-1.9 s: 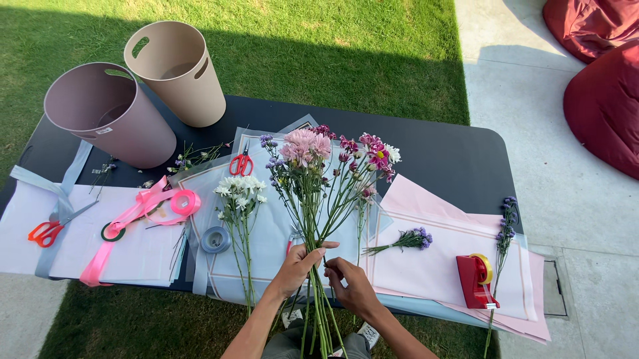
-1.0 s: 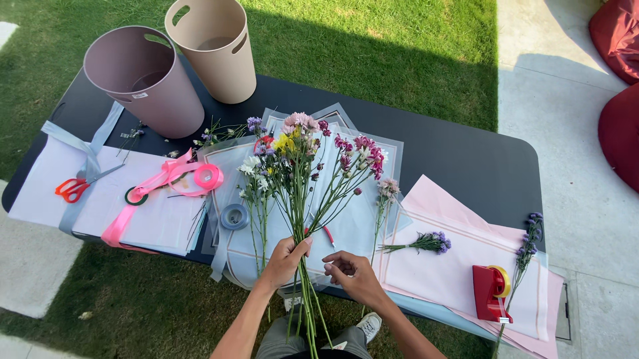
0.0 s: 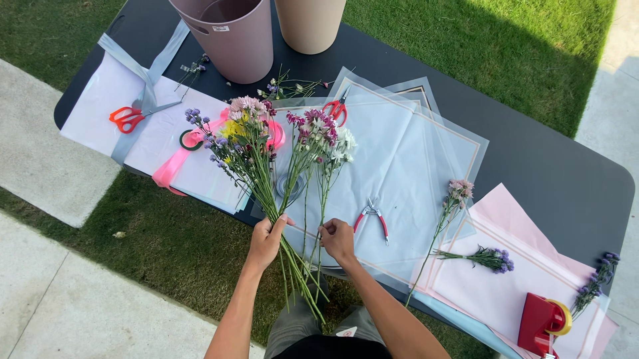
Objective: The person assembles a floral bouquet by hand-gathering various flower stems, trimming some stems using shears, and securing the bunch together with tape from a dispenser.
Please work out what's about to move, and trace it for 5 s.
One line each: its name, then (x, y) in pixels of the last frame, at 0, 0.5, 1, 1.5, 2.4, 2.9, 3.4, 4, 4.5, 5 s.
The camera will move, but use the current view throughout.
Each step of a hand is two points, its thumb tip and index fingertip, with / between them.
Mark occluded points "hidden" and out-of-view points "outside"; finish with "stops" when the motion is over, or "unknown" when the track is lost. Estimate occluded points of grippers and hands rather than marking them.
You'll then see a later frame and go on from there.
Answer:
mixed flower bouquet: (265, 175) (300, 162) (370, 175) (378, 170) (388, 172) (421, 188) (427, 188) (426, 183) (397, 178) (372, 174)
white flower stem: (329, 186) (402, 164) (361, 153) hidden hidden hidden hidden hidden hidden hidden
left hand: (281, 216)/(293, 226) (311, 209)/(326, 216) (375, 218)/(376, 240) (376, 225)/(376, 245) (384, 228)/(381, 251) (397, 253)/(389, 272) (402, 242)/(389, 253) (393, 238)/(378, 257) (376, 230)/(367, 251) (369, 220)/(365, 238)
right hand: (320, 230)/(321, 230) (367, 221)/(363, 220) (365, 236)/(362, 235) (392, 235)/(385, 219) (390, 251)/(378, 232) (388, 246)/(390, 270) (385, 233)/(367, 244) (385, 238)/(375, 220) (382, 245)/(377, 230) (410, 267)/(413, 269)

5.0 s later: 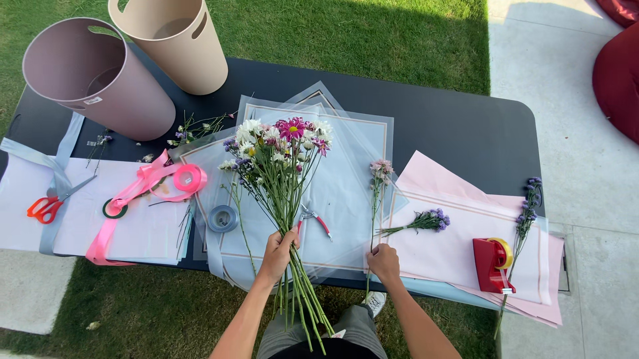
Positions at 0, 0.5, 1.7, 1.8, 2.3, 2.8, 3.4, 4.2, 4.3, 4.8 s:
mixed flower bouquet: (283, 184) (304, 184) (319, 171) (319, 172) (321, 174) (340, 172) (330, 170) (225, 201) (222, 202) (220, 199)
white flower stem: (280, 203) (280, 203) (280, 203) (280, 203) (280, 203) (280, 203) (280, 203) (280, 203) (278, 200) (294, 185)
pale pink flower stem: (376, 196) (343, 169) (312, 140) (312, 141) (315, 144) hidden hidden hidden hidden hidden
left hand: (295, 227)/(295, 244) (324, 222)/(327, 243) (338, 220)/(345, 231) (337, 220)/(342, 231) (340, 220)/(341, 236) (347, 231)/(348, 250) (334, 230)/(334, 242) (246, 247)/(251, 237) (241, 249)/(246, 239) (239, 243)/(247, 241)
right hand: (368, 255)/(371, 256) (347, 248)/(344, 246) (342, 246)/(336, 248) (342, 247)/(336, 246) (344, 247)/(334, 247) (329, 225)/(324, 231) (320, 224)/(305, 223) (288, 238)/(290, 236) (285, 241)/(290, 244) (293, 228)/(294, 228)

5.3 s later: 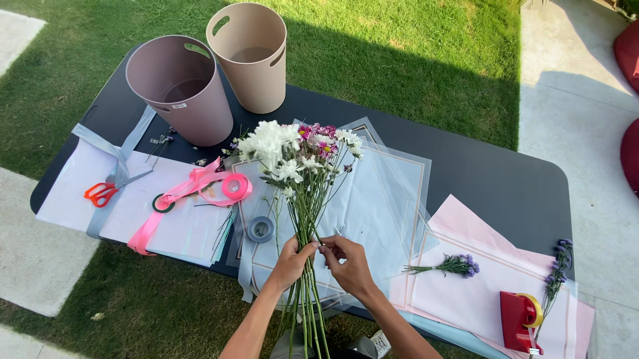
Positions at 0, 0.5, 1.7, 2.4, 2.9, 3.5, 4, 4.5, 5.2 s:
mixed flower bouquet: (307, 194) (318, 191) (352, 198) (287, 206) (233, 217) (267, 201) (325, 186) (356, 191) (391, 211)
white flower stem: (277, 219) (277, 219) (277, 219) (281, 218) (284, 217) (293, 197) (321, 178) hidden hidden
left hand: (317, 242)/(316, 247) (333, 242)/(334, 243) (339, 261)/(336, 240) (292, 258)/(294, 238) (248, 262)/(241, 245) (283, 242)/(281, 256) (338, 241)/(338, 243) (365, 247)/(364, 252) (377, 269)/(374, 268)
right hand: (321, 247)/(318, 245) (331, 257)/(331, 262) (321, 247)/(309, 243) (292, 265)/(282, 252) (285, 259)/(287, 259) (308, 251)/(303, 251) (342, 254)/(339, 256) (368, 263)/(367, 272) (363, 256)/(344, 256)

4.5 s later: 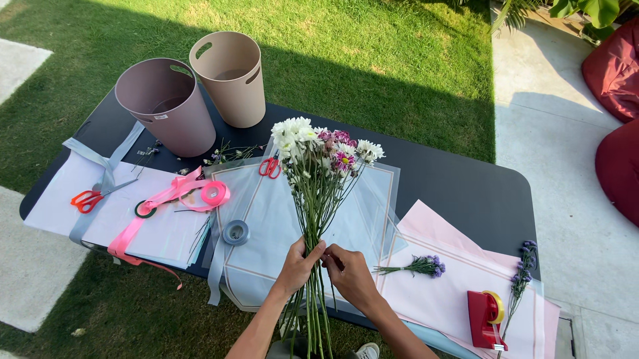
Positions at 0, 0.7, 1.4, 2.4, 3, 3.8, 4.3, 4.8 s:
mixed flower bouquet: (316, 191) (350, 210) (358, 217) (375, 217) (422, 225) (465, 256) (501, 263) (492, 254)
long purple flower stem: (519, 281) (519, 281) (519, 281) (519, 281) (519, 281) (537, 288) (479, 212) (489, 205)
left hand: (324, 243)/(325, 248) (337, 264)/(336, 265) (346, 254)/(337, 275) (373, 260)/(359, 267) (417, 270)/(408, 283) (458, 301)/(454, 311) (491, 308)/(497, 315) (494, 307)/(494, 315)
right hand: (327, 257)/(325, 265) (321, 249)/(306, 252) (336, 261)/(330, 259) (366, 284)/(365, 296) (477, 329)/(476, 325) (510, 358)/(508, 358) (488, 339)/(488, 340) (479, 341)/(477, 341)

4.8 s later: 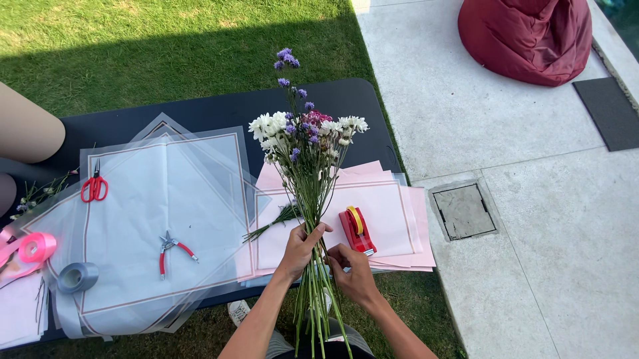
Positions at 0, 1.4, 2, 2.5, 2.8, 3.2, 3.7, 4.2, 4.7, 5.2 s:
mixed flower bouquet: (309, 177) (220, 191) (179, 174) (186, 182) (194, 199) (188, 201) (197, 211) (186, 191) (187, 188) (202, 185)
long purple flower stem: (300, 130) (271, 167) (140, 140) (179, 145) hidden hidden hidden hidden hidden hidden
left hand: (323, 226)/(331, 231) (231, 236)/(229, 230) (208, 222)/(213, 233) (215, 228)/(210, 245) (222, 252)/(224, 255) (211, 253)/(211, 251) (212, 256)/(213, 262) (210, 245)/(214, 243) (209, 233)/(213, 246) (222, 246)/(224, 257)
right hand: (328, 261)/(326, 262) (228, 234)/(223, 236) (223, 251)/(217, 253) (227, 240)/(217, 232) (190, 252)/(190, 248) (184, 254)/(181, 252) (178, 263)/(177, 257) (183, 244)/(184, 238) (218, 254)/(211, 244) (196, 237)/(187, 246)

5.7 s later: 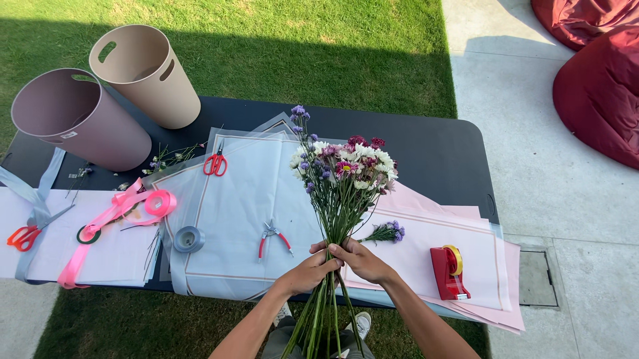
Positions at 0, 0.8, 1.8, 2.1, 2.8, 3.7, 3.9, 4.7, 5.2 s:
mixed flower bouquet: (339, 197) (340, 189) (317, 178) (318, 179) (348, 191) (364, 183) (377, 192) (423, 228) (417, 238)
left hand: (342, 259)/(340, 268) (339, 240)/(337, 251) (329, 227)/(328, 243) (326, 227)/(327, 246) (345, 246)/(344, 264) (359, 245)/(357, 266) (368, 252)/(359, 268) (416, 282)/(411, 306) (414, 286)/(411, 279)
right hand: (329, 248)/(311, 251) (333, 243)/(331, 246) (338, 264)/(337, 273) (337, 265)/(338, 276) (329, 244)/(313, 240) (346, 235)/(329, 231) (357, 242)/(338, 239) (405, 268)/(390, 265) (459, 280)/(457, 280)

